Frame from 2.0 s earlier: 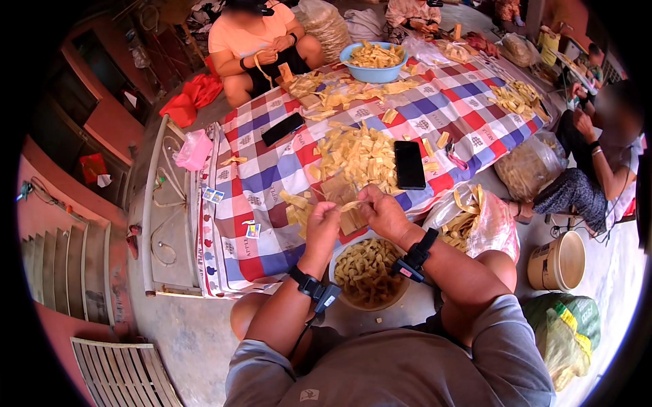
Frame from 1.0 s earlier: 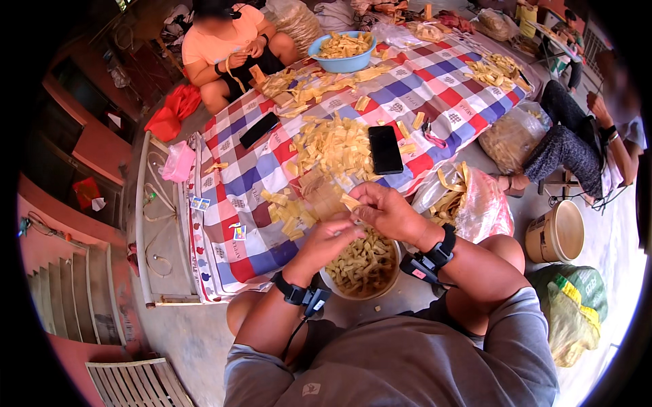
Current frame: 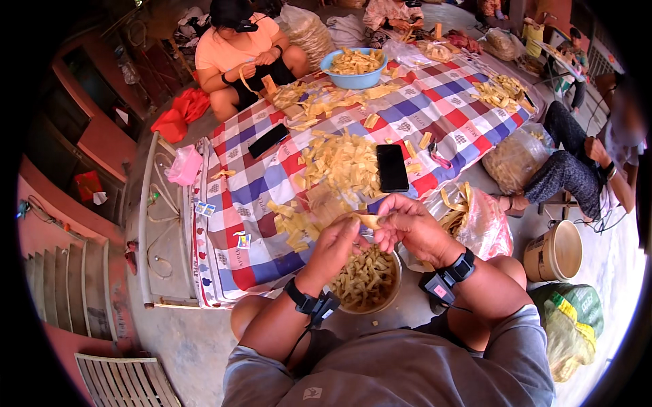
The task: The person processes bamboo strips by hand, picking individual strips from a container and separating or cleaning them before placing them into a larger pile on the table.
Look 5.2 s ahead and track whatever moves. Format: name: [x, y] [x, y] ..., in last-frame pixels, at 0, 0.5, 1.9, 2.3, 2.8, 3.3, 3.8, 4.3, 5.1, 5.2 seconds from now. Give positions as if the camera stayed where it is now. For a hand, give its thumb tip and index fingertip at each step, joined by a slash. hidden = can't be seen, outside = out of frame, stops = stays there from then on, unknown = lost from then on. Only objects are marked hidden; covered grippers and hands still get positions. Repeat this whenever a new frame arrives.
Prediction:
pale yellow bamboo strip: [369, 221] [348, 247] [372, 232] [377, 241] [367, 219] [360, 223] [372, 233] [361, 231] [370, 231] [363, 238]
left hand: [357, 225]/[370, 223] [352, 227]/[369, 228] [364, 235]/[376, 224] [369, 242]/[380, 228] [365, 231]/[369, 215] [367, 235]/[372, 226] [374, 241]/[382, 234] [360, 231]/[359, 224] [358, 241]/[361, 226] [359, 241]/[364, 242]
right hand: [383, 220]/[381, 215] [364, 234]/[358, 228] [369, 224]/[364, 236] [364, 233]/[358, 248] [377, 217]/[381, 214] [376, 229]/[372, 218] [378, 236]/[367, 215] [370, 232]/[368, 214] [377, 217]/[380, 220] [370, 224]/[373, 227]

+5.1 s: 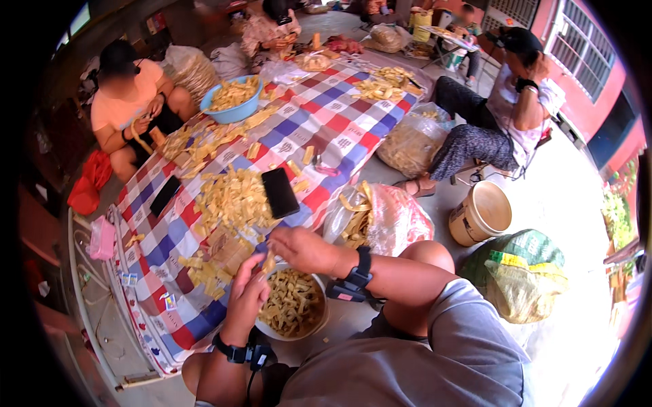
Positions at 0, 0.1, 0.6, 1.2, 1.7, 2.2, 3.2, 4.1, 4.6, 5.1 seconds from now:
pale yellow bamboo strip: [269, 263] [264, 271] [260, 263] [258, 269] [260, 279] [244, 277] [247, 249] [265, 231] [274, 235] [260, 280]
left hand: [261, 276]/[261, 259] [262, 275]/[269, 273] [272, 272]/[274, 267] [247, 263]/[253, 257] [255, 270]/[258, 265] [234, 267]/[234, 263] [232, 263]/[233, 261] [275, 273]/[281, 268] [267, 270]/[277, 261] [238, 263]/[252, 255]
right hand: [269, 248]/[275, 249] [265, 256]/[271, 257] [262, 259]/[269, 255] [269, 265]/[274, 271] [263, 284]/[263, 282] [250, 278]/[258, 277] [255, 249]/[254, 243] [269, 246]/[268, 240] [276, 237]/[272, 230] [263, 263]/[259, 255]

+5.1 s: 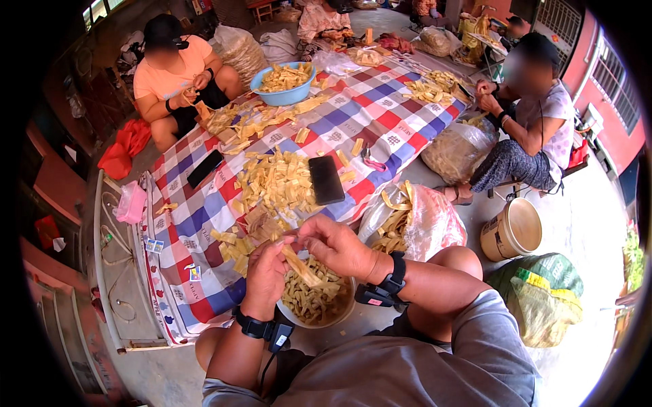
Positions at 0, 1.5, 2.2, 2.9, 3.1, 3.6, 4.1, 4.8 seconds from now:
pale yellow bamboo strip: [297, 264] [307, 250] [307, 250] [314, 262] [312, 255] [312, 259] [303, 250] [311, 259]
left hand: [277, 243]/[292, 237] [308, 258]/[320, 262] [304, 254]/[308, 244] [312, 264]/[318, 251] [297, 254]/[301, 241] [295, 247]/[301, 235] [302, 251]/[304, 240] [313, 255]/[322, 248]
right hand: [304, 246]/[302, 238] [308, 238]/[309, 235] [303, 239]/[303, 256] [307, 253]/[298, 256] [308, 244]/[306, 234] [311, 248]/[311, 242] [310, 251]/[306, 243] [320, 252]/[310, 236]

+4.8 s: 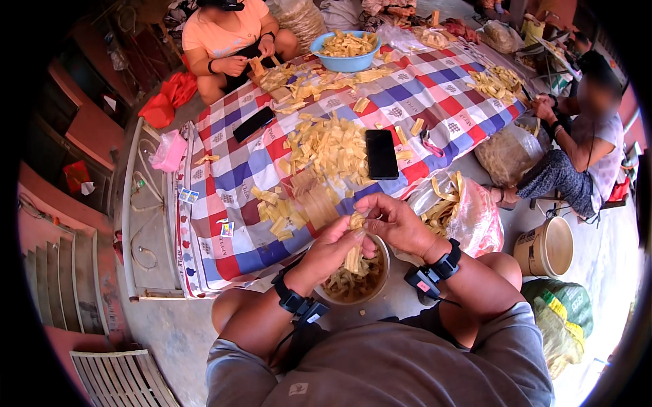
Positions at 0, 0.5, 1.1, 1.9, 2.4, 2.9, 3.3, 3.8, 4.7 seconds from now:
pale yellow bamboo strip: [356, 234] [346, 223] [351, 229] [361, 226] [350, 207] [342, 219] [343, 224] [349, 240] [352, 280]
left hand: [359, 230]/[369, 224] [347, 225]/[347, 216] [346, 238]/[349, 202] [365, 235]/[370, 244] [351, 220]/[357, 216] [330, 210]/[330, 199] [325, 212]/[335, 205] [349, 231]/[356, 233] [338, 263]/[345, 256]
right hand: [367, 228]/[359, 210] [360, 231]/[358, 204] [363, 219]/[364, 220] [362, 217]/[359, 224] [360, 209]/[360, 207] [348, 232]/[344, 235] [360, 239]/[361, 234] [348, 251]/[352, 248] [373, 293]/[375, 290]

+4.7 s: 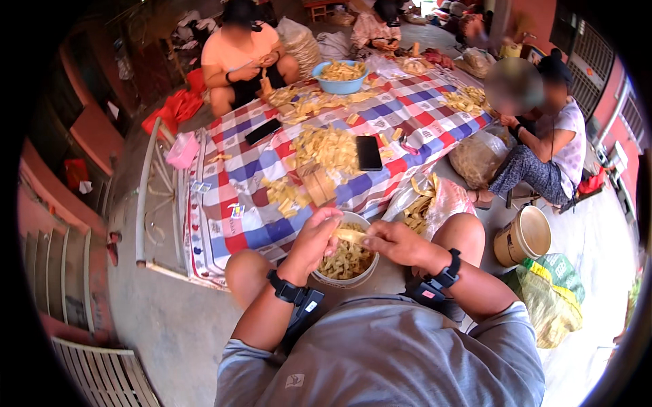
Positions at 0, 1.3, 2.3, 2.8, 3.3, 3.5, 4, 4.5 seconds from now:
pale yellow bamboo strip: [348, 235] [376, 236] [393, 232] [395, 244] [387, 244] [387, 235] [388, 223] [389, 230]
left hand: [338, 220]/[342, 218] [369, 228]/[381, 239] [390, 235]/[397, 228] [395, 245]/[402, 234] [388, 249]/[393, 231] [386, 243]/[390, 225] [390, 234]/[395, 223] [391, 240]/[397, 233]
right hand: [367, 243]/[368, 244] [390, 240]/[383, 239] [395, 224]/[390, 232] [391, 235]/[386, 260] [391, 243]/[391, 238] [394, 238]/[397, 234] [400, 232]/[397, 223] [401, 235]/[400, 218]

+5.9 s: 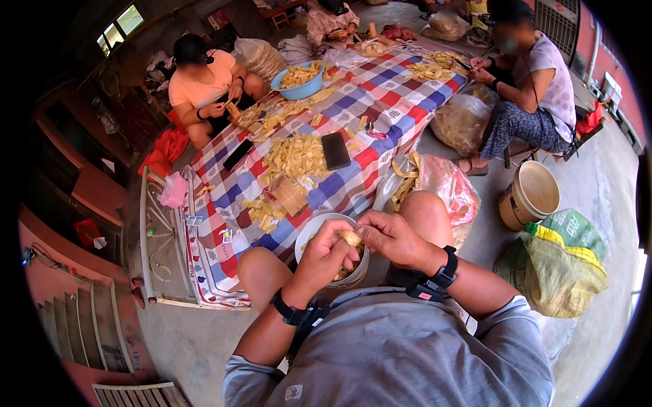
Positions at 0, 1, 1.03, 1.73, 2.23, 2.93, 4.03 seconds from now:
pale yellow bamboo strip: [350, 238] [341, 258] [338, 259] [309, 232] [306, 222] [302, 217] [293, 199]
left hand: [350, 240]/[349, 233] [350, 245]/[356, 240] [347, 243]/[352, 238] [301, 226]/[308, 226] [305, 208]/[312, 210] [297, 207]/[298, 206] [286, 202]/[287, 202]
right hand: [360, 231]/[356, 233] [342, 229]/[342, 232] [338, 228]/[338, 230] [318, 239]/[320, 232] [313, 224]/[316, 219] [309, 220]/[314, 220] [300, 194]/[300, 192]

